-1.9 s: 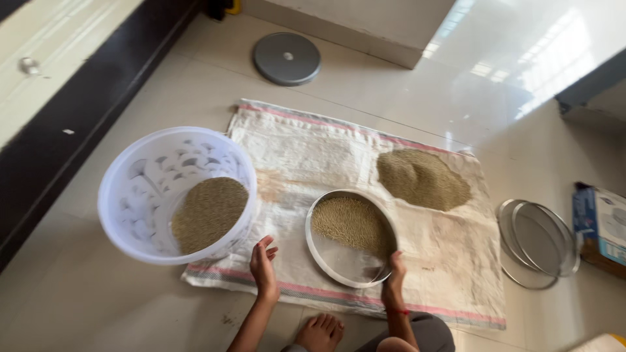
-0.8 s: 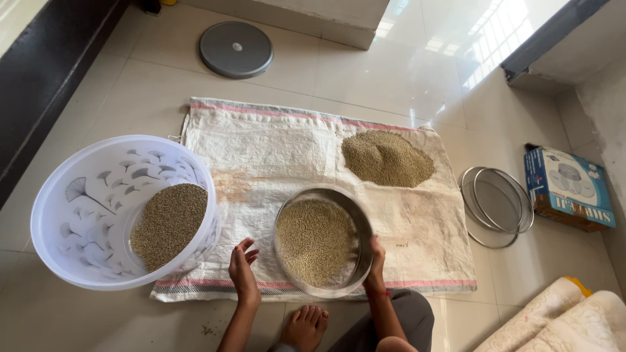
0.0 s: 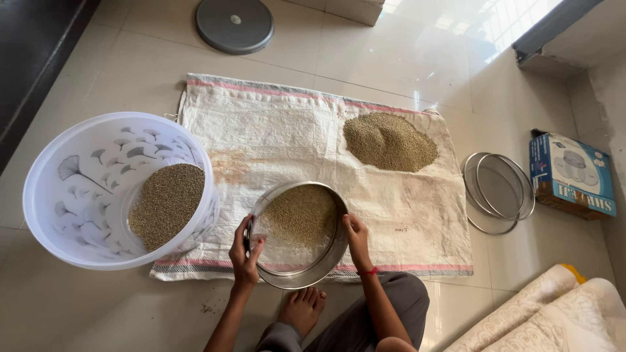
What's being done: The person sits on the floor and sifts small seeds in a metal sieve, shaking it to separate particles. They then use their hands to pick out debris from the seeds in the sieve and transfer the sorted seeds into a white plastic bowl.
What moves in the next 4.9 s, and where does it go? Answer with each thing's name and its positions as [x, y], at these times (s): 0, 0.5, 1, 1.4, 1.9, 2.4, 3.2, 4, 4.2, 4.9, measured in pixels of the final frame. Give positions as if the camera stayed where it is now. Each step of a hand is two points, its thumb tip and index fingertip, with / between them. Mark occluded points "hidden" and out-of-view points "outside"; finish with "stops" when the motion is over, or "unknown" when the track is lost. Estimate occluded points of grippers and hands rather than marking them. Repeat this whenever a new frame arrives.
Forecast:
round metal sieve: [297, 235] [290, 233] [301, 229] [300, 230] [324, 227] [298, 229] [292, 233] [306, 241] stops
left hand: [258, 241]/[247, 216] [246, 236]/[243, 219] [263, 227]/[253, 210] [267, 230]/[259, 215] [277, 228]/[275, 226] [246, 219]/[253, 218] [243, 222]/[249, 217] [263, 232]/[260, 220] [263, 231]/[259, 219] [261, 232]/[256, 223]
right hand: [346, 217]/[339, 215] [339, 224]/[337, 213] [351, 217]/[345, 211] [350, 218]/[343, 220] [369, 213]/[359, 218] [346, 230]/[349, 217] [344, 234]/[346, 221] [282, 268]/[273, 260] [314, 219]/[311, 212] [307, 247]/[294, 242]

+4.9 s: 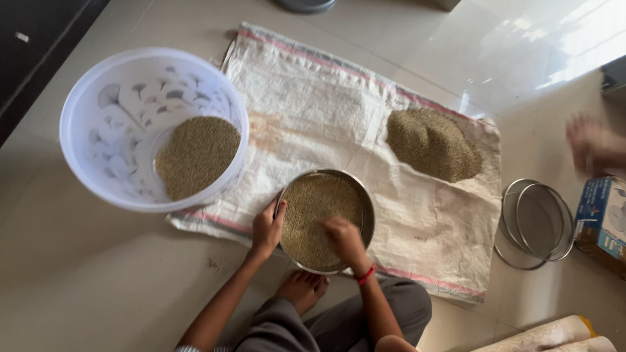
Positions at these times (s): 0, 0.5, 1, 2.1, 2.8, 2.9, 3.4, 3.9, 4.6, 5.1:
left hand: [285, 201]/[281, 192] [289, 202]/[288, 214] [290, 202]/[293, 210] [288, 196]/[287, 215] [291, 198]/[290, 213] [291, 197]/[290, 209] [290, 201]/[288, 196] [287, 200]/[285, 195] stops
right hand: [326, 228]/[315, 220] [368, 223]/[363, 213] [376, 217]/[378, 209] [385, 212]/[372, 212] [384, 214]/[375, 211] [381, 215]/[374, 207] [374, 219]/[375, 220] [351, 227]/[347, 220] [359, 234]/[349, 217] [363, 238]/[351, 222]

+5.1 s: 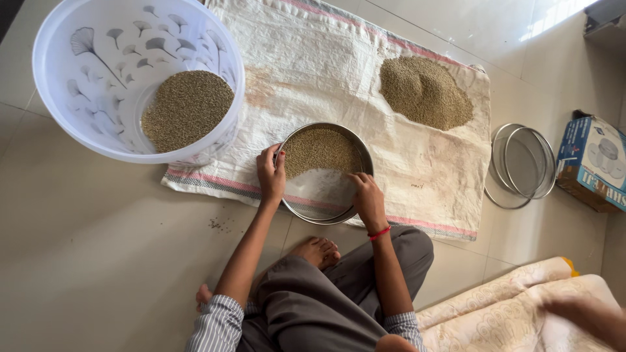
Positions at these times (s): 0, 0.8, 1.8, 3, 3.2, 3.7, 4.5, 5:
round metal sieve: [324, 173] [324, 171] [324, 171] [324, 170] [323, 171] [324, 173] [333, 186] [333, 186]
left hand: [284, 151]/[281, 146] [282, 151]/[279, 146] [281, 152]/[279, 146] [280, 151]/[278, 146] [280, 151]/[278, 146] [282, 152]/[276, 145] [317, 273]/[322, 244] [314, 300]/[326, 272]
right hand: [360, 190]/[348, 175] [340, 197]/[320, 196] [327, 200]/[308, 193] [339, 197]/[334, 195] [352, 185]/[347, 171] [347, 190]/[341, 185] [347, 194]/[336, 186] [351, 202]/[339, 193]

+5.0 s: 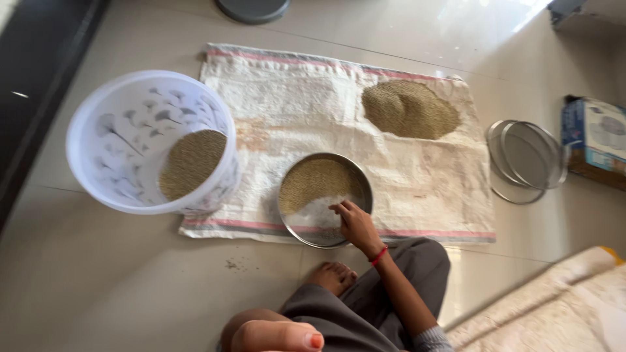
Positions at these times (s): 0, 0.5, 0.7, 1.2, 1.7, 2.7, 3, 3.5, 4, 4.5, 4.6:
left hand: [274, 266]/[281, 243] [295, 264]/[305, 245] [298, 262]/[310, 244] [289, 183]/[288, 175] [278, 184]/[271, 178] [278, 185]/[273, 184] stops
right hand: [344, 214]/[331, 207] [338, 215]/[327, 209] [343, 210]/[332, 203] [363, 201]/[361, 194] [343, 215]/[343, 198] [358, 198]/[356, 193] [361, 197]/[360, 194] [358, 197]/[356, 193] [359, 200]/[354, 196] [358, 198]/[358, 195] [358, 195]/[359, 195]

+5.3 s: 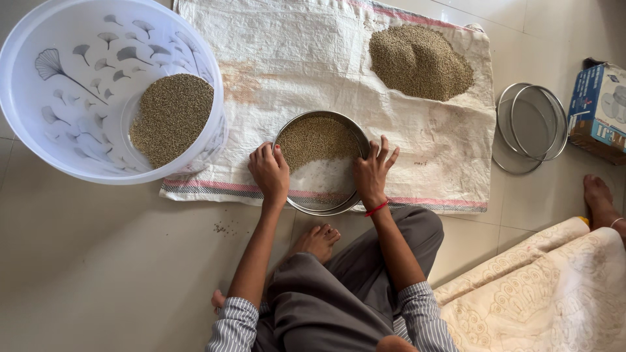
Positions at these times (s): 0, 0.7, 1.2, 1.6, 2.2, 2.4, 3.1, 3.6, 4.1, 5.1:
left hand: [277, 147]/[273, 147] [277, 146]/[274, 147] [275, 147]/[274, 148] [275, 148]/[272, 143] [277, 148]/[272, 138] [291, 153]/[287, 141] [198, 205]/[190, 191] [199, 202]/[188, 191] [292, 202]/[281, 186] [279, 155]/[268, 141]
right hand: [359, 165]/[360, 171] [365, 166]/[360, 168] [359, 159]/[363, 155] [359, 155]/[363, 158] [347, 163]/[354, 167] [341, 175]/[349, 174] [256, 225]/[254, 217] [268, 230]/[263, 226] [345, 172]/[343, 169] [351, 176]/[340, 166]

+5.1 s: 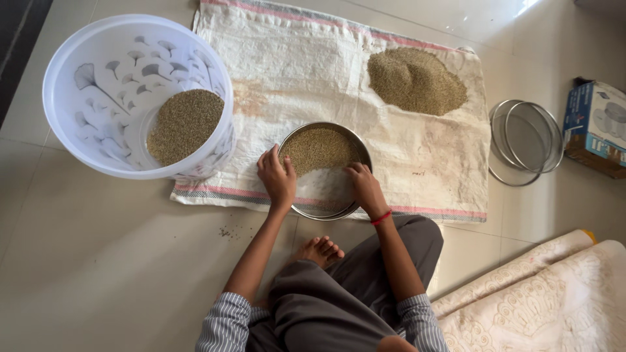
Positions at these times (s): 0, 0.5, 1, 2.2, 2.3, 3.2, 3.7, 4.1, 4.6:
left hand: [287, 157]/[277, 145] [289, 160]/[280, 149] [291, 152]/[266, 137] [305, 163]/[299, 149] [308, 164]/[304, 150] [331, 176]/[329, 177] [251, 213]/[251, 210] [232, 225]/[235, 219] [227, 202]/[231, 196]
right hand: [355, 179]/[344, 170] [345, 191]/[332, 180] [341, 187]/[340, 185] [330, 190]/[335, 186] [328, 187]/[335, 183] [335, 177]/[335, 178] [307, 191]/[308, 188] [305, 192]/[304, 189] [355, 168]/[344, 164]

